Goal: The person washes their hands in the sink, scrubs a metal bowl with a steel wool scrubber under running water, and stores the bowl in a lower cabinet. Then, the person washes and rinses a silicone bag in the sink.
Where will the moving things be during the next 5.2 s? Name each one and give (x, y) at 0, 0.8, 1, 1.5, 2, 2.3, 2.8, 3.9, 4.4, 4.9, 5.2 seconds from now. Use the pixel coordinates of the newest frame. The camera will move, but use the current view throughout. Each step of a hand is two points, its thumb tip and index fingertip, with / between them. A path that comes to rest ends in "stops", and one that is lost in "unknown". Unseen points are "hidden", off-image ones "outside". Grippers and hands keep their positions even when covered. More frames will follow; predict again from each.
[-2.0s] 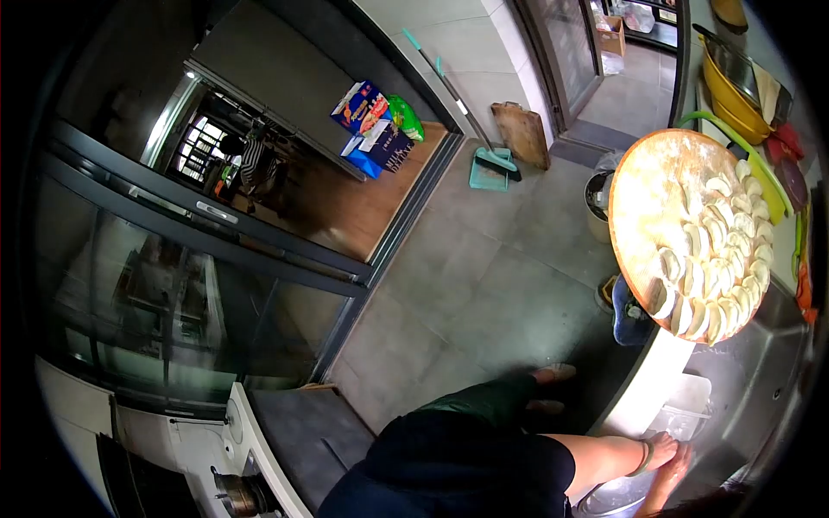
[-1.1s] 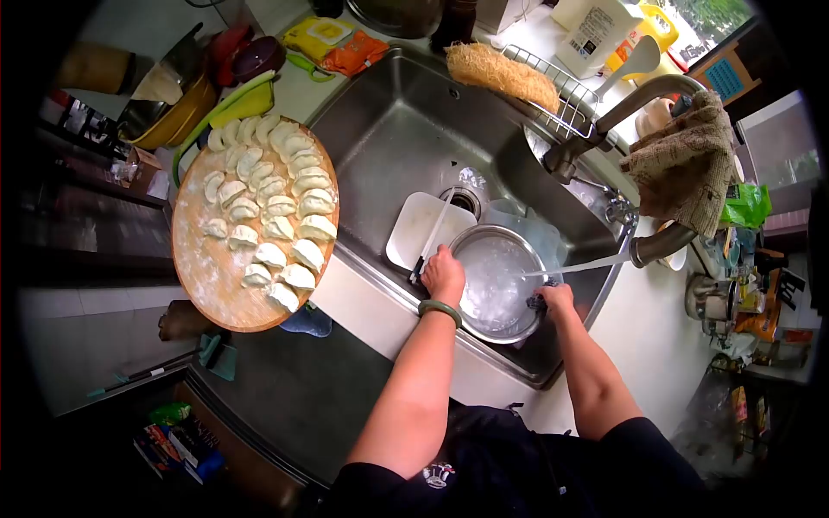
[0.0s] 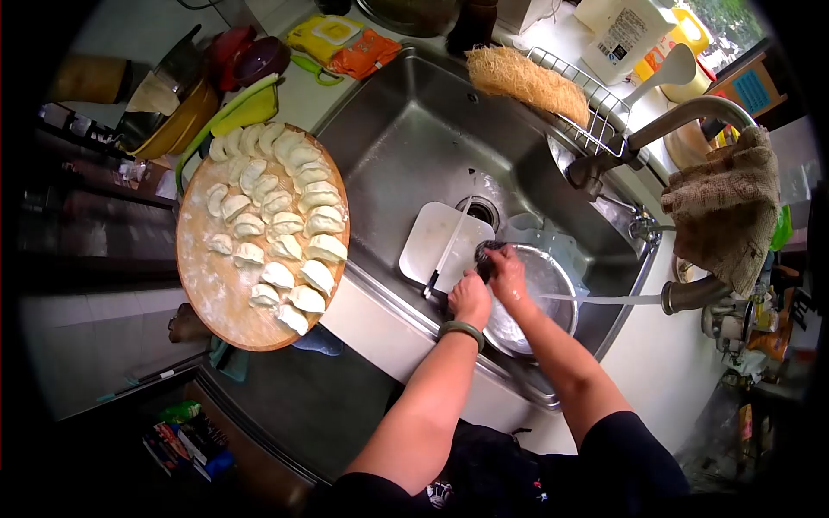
large stainless steel bowl: (526, 300) (525, 299) (524, 303) (520, 310) (526, 311) (531, 289) (546, 279) (508, 263) (475, 234) (511, 273) (512, 282)
steel wool scrubber: (488, 258) (515, 250) (493, 263) (527, 280) (547, 321) (561, 337) (602, 307) (576, 264) (613, 91) (596, 95) (596, 95)
right hand: (500, 263)/(492, 246) (519, 255)/(519, 239) (494, 266)/(499, 258) (515, 290)/(518, 281) (550, 332)/(548, 319) (568, 342)/(576, 324) (612, 320)/(624, 299) (579, 278)/(577, 262) (612, 129)/(620, 84) (556, 237)/(570, 220) (559, 244)/(569, 234)

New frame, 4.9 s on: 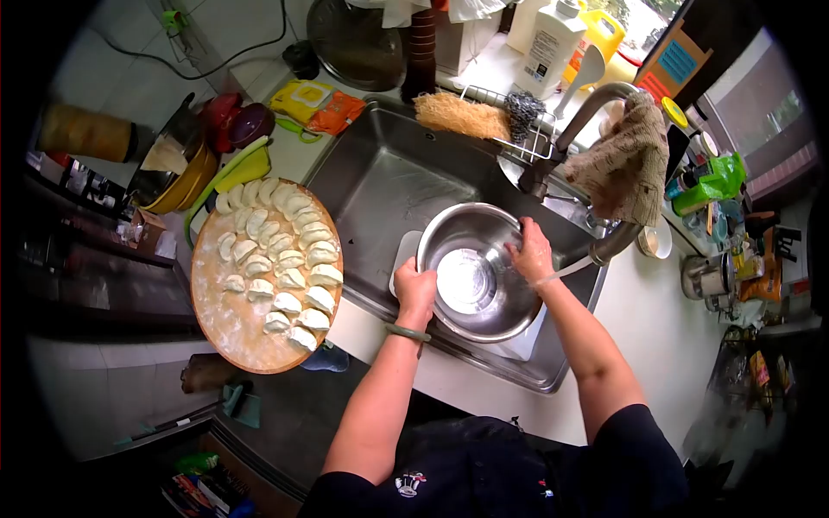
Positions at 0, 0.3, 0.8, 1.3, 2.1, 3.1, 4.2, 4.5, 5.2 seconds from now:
large stainless steel bowl: (478, 272) (482, 281) (482, 281) (482, 285) (494, 272) (450, 229) (499, 300) (545, 332) (646, 480)
chrome faucet handle: (601, 217) (601, 217) (601, 217) (601, 217) (601, 217) (569, 194) (604, 214) stops
left hand: (430, 270)/(430, 257) (435, 279)/(437, 274) (432, 281)/(434, 272) (434, 285)/(436, 276) (449, 276)/(451, 272) (420, 275)/(420, 292) (452, 310)/(444, 310) (495, 349)/(489, 348) (640, 482)/(647, 469)
right hand: (512, 237)/(521, 220) (519, 243)/(526, 233) (521, 244)/(525, 234) (521, 249)/(527, 239) (447, 289)/(443, 273) (580, 192)/(576, 189) (623, 436)/(633, 425) (587, 507)/(594, 504) outside

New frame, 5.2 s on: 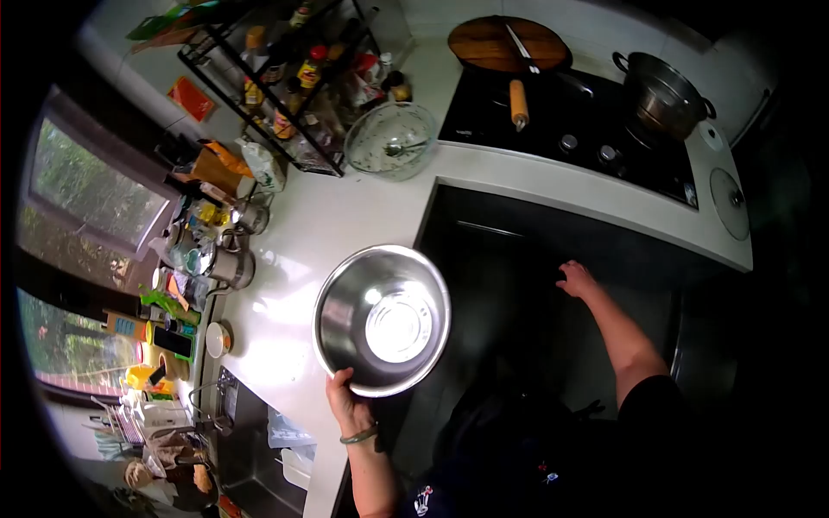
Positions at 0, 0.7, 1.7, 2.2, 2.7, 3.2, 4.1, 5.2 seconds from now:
large stainless steel bowl: (382, 320) (379, 421) outside outside (390, 517) (375, 492) (377, 499) (383, 511)
nested stack of smaller steel bowls: hidden hidden hidden (361, 466) (361, 466) (367, 441) (376, 405) (381, 506)
dark cabinet door: hidden (331, 488) (354, 508) (387, 509) (412, 482) stops
left hand: (351, 369)/(344, 352) (402, 433)/(392, 425) outside outside (427, 509)/(421, 510) (393, 491)/(389, 491) (411, 485)/(409, 485) (415, 493)/(409, 493)
right hand: (558, 283)/(561, 266) (490, 335)/(486, 328) (376, 508)/(352, 509) outside/(414, 517) (389, 468)/(407, 455) (387, 440)/(388, 427) (366, 393)/(368, 393) (397, 452)/(406, 447)

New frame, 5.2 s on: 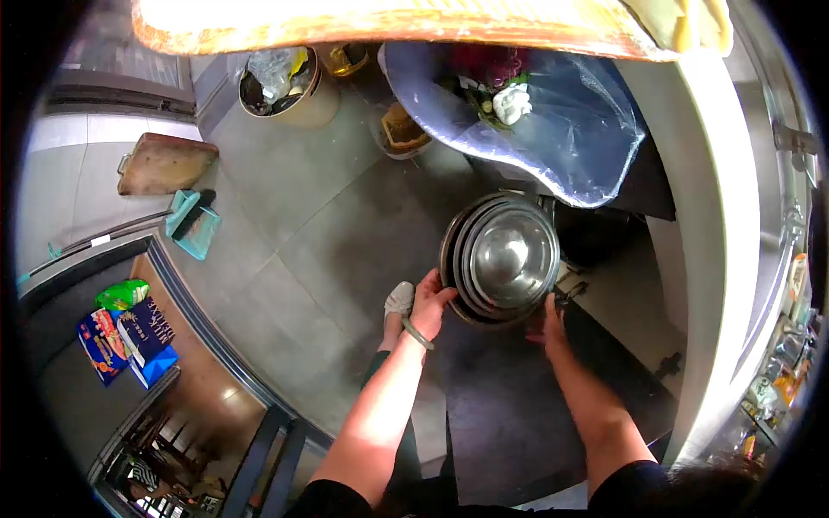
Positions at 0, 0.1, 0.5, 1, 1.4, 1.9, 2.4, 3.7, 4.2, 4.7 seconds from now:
large stainless steel bowl: (499, 263) (500, 266) (570, 272) (574, 232) (577, 237) (577, 237) hidden hidden hidden hidden
nested stack of smaller steel bowls: (509, 255) (510, 251) (577, 265) (578, 230) (581, 235) (581, 235) hidden hidden hidden hidden
translucent silicone bag: (720, 212) (720, 212) (720, 212) (720, 212) (720, 212) (720, 212) (720, 212) (709, 142) (708, 171) (717, 202)
dark cabinet door: (544, 408) (544, 408) (544, 408) (544, 408) (544, 408) outside hidden hidden hidden hidden
left hand: (456, 288)/(456, 264) (459, 289)/(461, 264) (533, 291)/(534, 263) (353, 377)/(355, 382) (335, 413)/(341, 408) (166, 433)/(159, 410) unknown
right hand: (544, 295)/(534, 303) (542, 301)/(526, 306) (566, 315)/(567, 319) (582, 237)/(577, 232) (558, 244)/(554, 244) unknown

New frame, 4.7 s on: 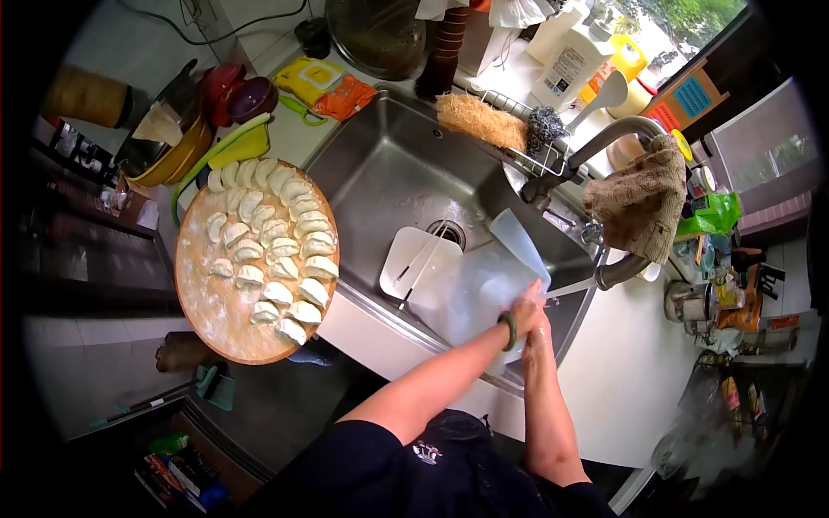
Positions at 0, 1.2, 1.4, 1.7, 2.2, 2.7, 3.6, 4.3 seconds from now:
translucent silicone bag: (495, 282) (483, 280) (509, 274) (484, 263) (488, 266) (484, 284) (486, 287) (526, 300)
left hand: (541, 293)/(536, 280) (462, 272)/(476, 270) (483, 285)/(498, 283) (465, 253)/(484, 255) (455, 227)/(482, 229) (493, 294)/(474, 273) (542, 314)/(542, 293) (524, 294)/(524, 280)
right hand: (533, 297)/(523, 291) (476, 284)/(466, 277) (481, 266)/(466, 258) (483, 269)/(461, 266) (499, 291)/(493, 292) (521, 274)/(507, 274) (558, 300)/(543, 296) (570, 297)/(548, 287)

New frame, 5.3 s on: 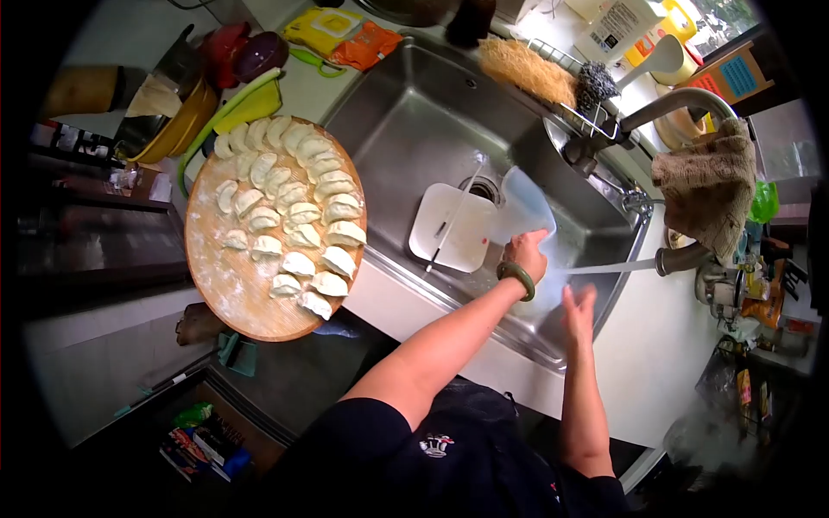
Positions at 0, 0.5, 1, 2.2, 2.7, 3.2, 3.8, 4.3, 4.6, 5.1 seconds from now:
translucent silicone bag: (526, 233) (529, 248) (531, 264) (536, 277) (523, 263) (525, 248) (518, 242) stops
left hand: (535, 246)/(543, 231) (576, 287)/(568, 269) (554, 258)/(534, 245) (504, 247)/(482, 238) (511, 275)/(512, 262) (519, 264)/(519, 256) (512, 261)/(513, 255) (506, 259)/(505, 250) stops
right hand: (566, 281)/(580, 280) (544, 273)/(545, 260) (552, 293)/(552, 294) (566, 287)/(560, 275) (534, 313)/(530, 295) (543, 259)/(543, 253) (534, 242)/(535, 241) (537, 252)/(536, 249) (546, 259)/(544, 256) (554, 270)/(554, 266)

